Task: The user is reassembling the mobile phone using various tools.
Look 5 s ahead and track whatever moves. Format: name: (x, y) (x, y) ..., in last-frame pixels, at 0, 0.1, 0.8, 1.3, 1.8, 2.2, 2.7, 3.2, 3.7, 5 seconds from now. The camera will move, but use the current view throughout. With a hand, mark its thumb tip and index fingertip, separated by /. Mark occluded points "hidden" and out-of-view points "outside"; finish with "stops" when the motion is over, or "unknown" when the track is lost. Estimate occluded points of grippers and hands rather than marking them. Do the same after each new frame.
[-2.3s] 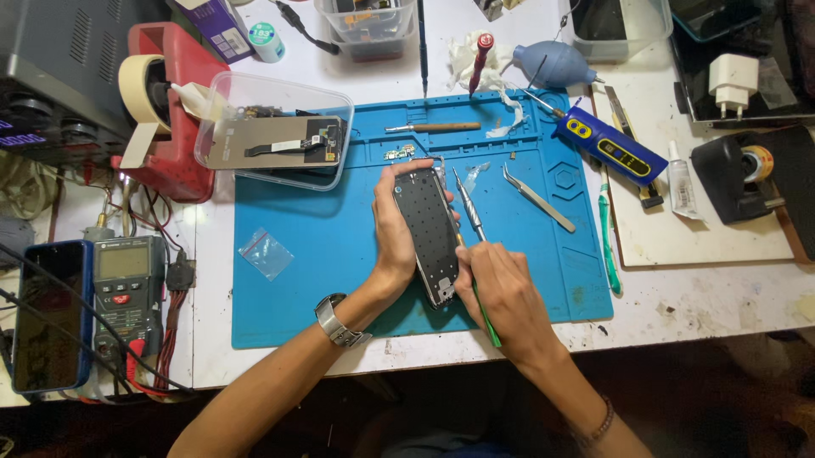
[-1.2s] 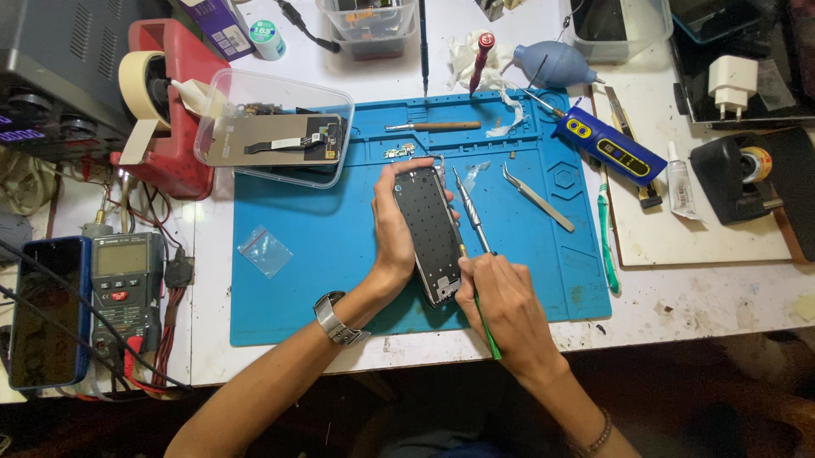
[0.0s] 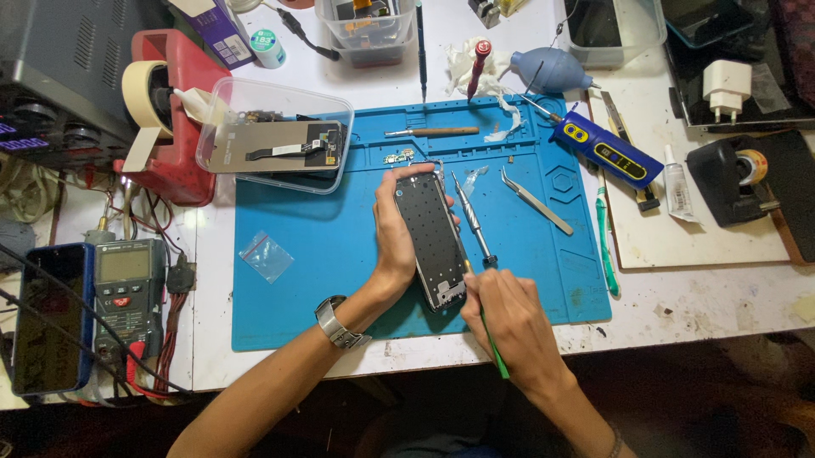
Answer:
green-handled scraper knife: (488, 331) (492, 339) (483, 314) (488, 289) (522, 274) (506, 276) (493, 291) (488, 287) (486, 292) (493, 293)
right hand: (472, 296)/(473, 303) (479, 305)/(477, 311) (470, 281)/(465, 282) (464, 261)/(465, 260) (490, 251)/(494, 244) (474, 251)/(476, 245) (464, 261)/(464, 258) (464, 259)/(464, 260) (461, 262)/(466, 264) (462, 256)/(475, 270)

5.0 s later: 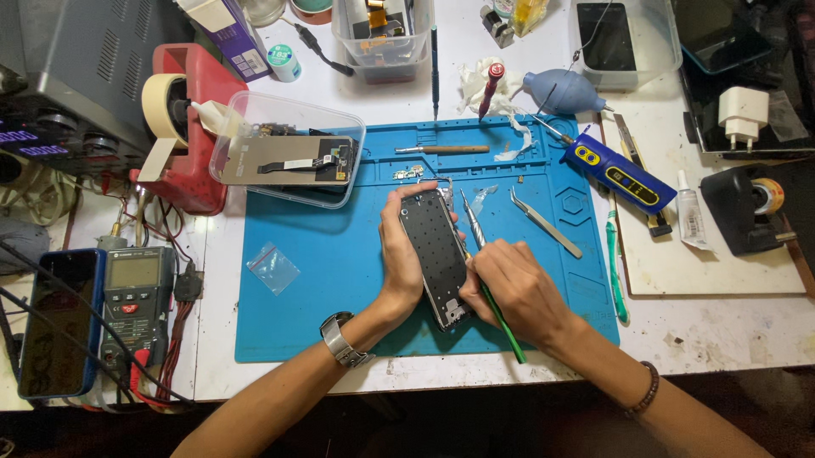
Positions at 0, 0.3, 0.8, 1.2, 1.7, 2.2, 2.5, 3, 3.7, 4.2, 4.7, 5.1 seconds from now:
black phone frame: (436, 258) (433, 255) (439, 260) (437, 259) (444, 263) (442, 260) (442, 260) (433, 250) (438, 258) (449, 269) stops
green-handled scraper knife: (498, 313) (489, 299) (483, 281) (491, 300) (487, 273) (545, 225) (493, 179) stops
left hand: (394, 203)/(440, 188) (391, 199)/(437, 186) (392, 200)/(436, 188) (394, 202)/(440, 190) (394, 203)/(438, 195) (394, 203)/(441, 193) (394, 202)/(444, 188) (370, 200)/(416, 175) (376, 208)/(426, 188) (396, 217)/(455, 197) (398, 216)/(457, 200) (402, 211)/(458, 192)
right hand: (468, 273)/(480, 288) (464, 262)/(471, 274) (461, 248)/(465, 257) (467, 261)/(474, 272) (465, 246)/(465, 249) (543, 212)/(528, 206) (551, 202)/(517, 187) (444, 224)/(435, 204) (448, 228)/(440, 216) (458, 210)/(458, 232) (463, 204)/(467, 239) (462, 211)/(459, 213)

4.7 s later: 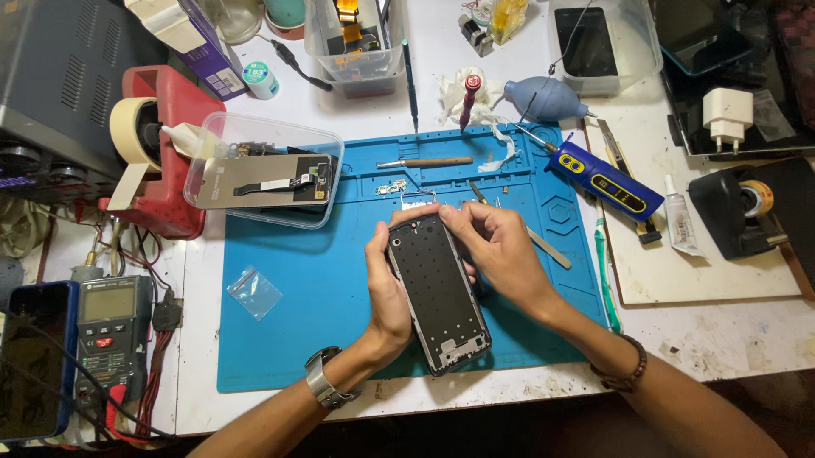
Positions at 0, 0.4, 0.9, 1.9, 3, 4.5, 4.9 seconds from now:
black phone frame: (438, 291) (437, 291) (437, 289) (434, 292) (431, 288) (429, 217) (429, 219)
left hand: (379, 233)/(440, 214) (384, 228)/(441, 205) (391, 225)/(448, 205) (395, 218)/(465, 205) (387, 212)/(468, 200) (444, 243)/(438, 167) (444, 243)/(449, 179)
right hand: (446, 218)/(452, 254) (446, 225)/(443, 227) (455, 234)/(447, 225) (456, 217)/(455, 225) (495, 186)/(509, 224) (500, 198)/(498, 171) (504, 199)/(497, 194)

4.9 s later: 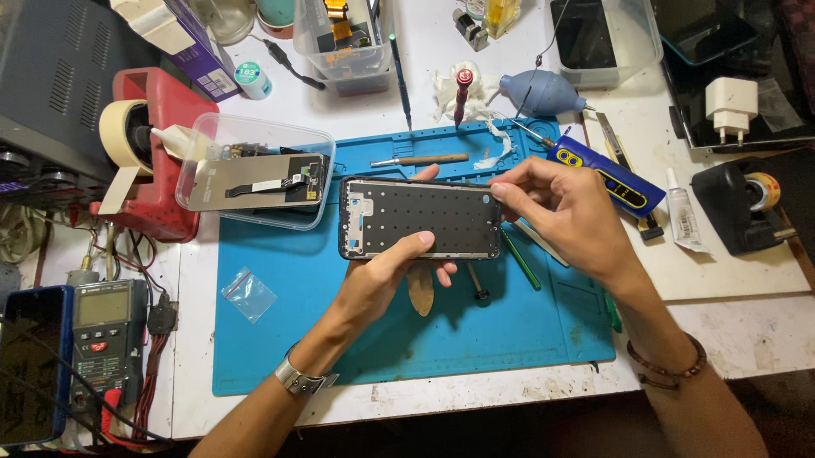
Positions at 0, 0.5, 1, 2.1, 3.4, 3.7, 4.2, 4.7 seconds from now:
black phone frame: (420, 219) (409, 218) (383, 216) (372, 211) (360, 222) (364, 227) (377, 230) (374, 228)
left hand: (435, 243)/(441, 177) (416, 213)/(456, 243) (419, 223)/(441, 227) (405, 227)/(413, 187) (377, 223)/(387, 201) (387, 228)/(396, 198) (408, 234)/(417, 210) (392, 222)/(409, 214)
right hand: (499, 197)/(492, 191) (480, 208)/(488, 211) (476, 222)/(474, 235) (487, 247)/(486, 235) (465, 185)/(465, 187) (457, 233)/(453, 220) (455, 234)/(458, 237) (459, 221)/(453, 225)

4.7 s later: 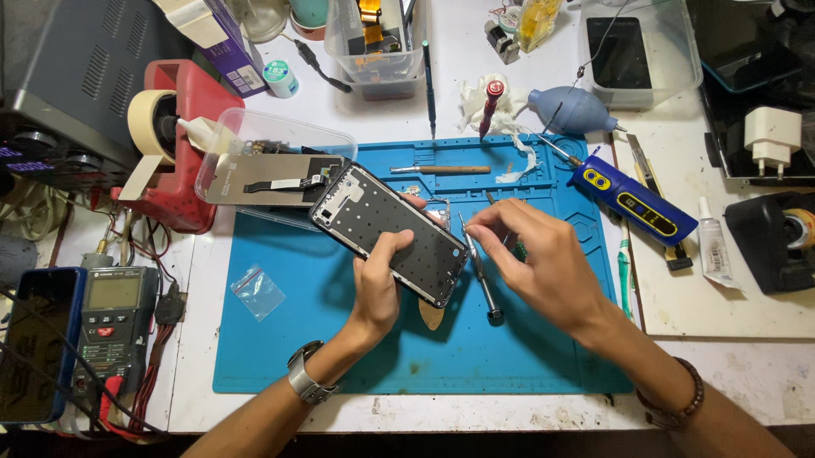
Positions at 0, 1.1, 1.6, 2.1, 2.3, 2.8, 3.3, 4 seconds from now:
black phone frame: (390, 234) (404, 242) (402, 240) (398, 235) (400, 236) (403, 239) (412, 245) (416, 245)
left hand: (408, 230)/(426, 223) (427, 251)/(449, 220) (421, 247)/(446, 219) (418, 239)/(435, 204) (420, 229)/(438, 219) (426, 229)/(433, 233) (430, 239)/(445, 236) (435, 252)/(452, 221)
right hand: (477, 234)/(471, 238) (472, 247)/(466, 258) (468, 248)/(478, 259) (471, 251)/(455, 242) (471, 243)/(461, 244) (471, 246)/(464, 249) (465, 244)/(470, 260) (469, 241)/(481, 262)

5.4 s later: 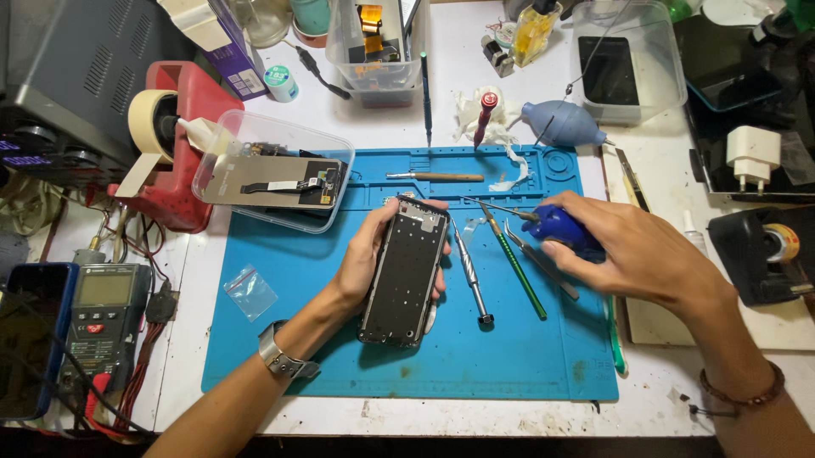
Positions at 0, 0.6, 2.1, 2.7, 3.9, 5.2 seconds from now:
blue and yellow electric glue remover: (567, 230) (569, 250) (567, 258) (566, 252) (565, 251) (562, 261)
left hand: (397, 206)/(451, 216) (408, 211)/(459, 233) stops
right hand: (548, 255)/(542, 221) (554, 283)/(552, 239) (548, 295)/(548, 249) (547, 286)/(550, 249) (547, 287)/(549, 249) (545, 295)/(546, 253)

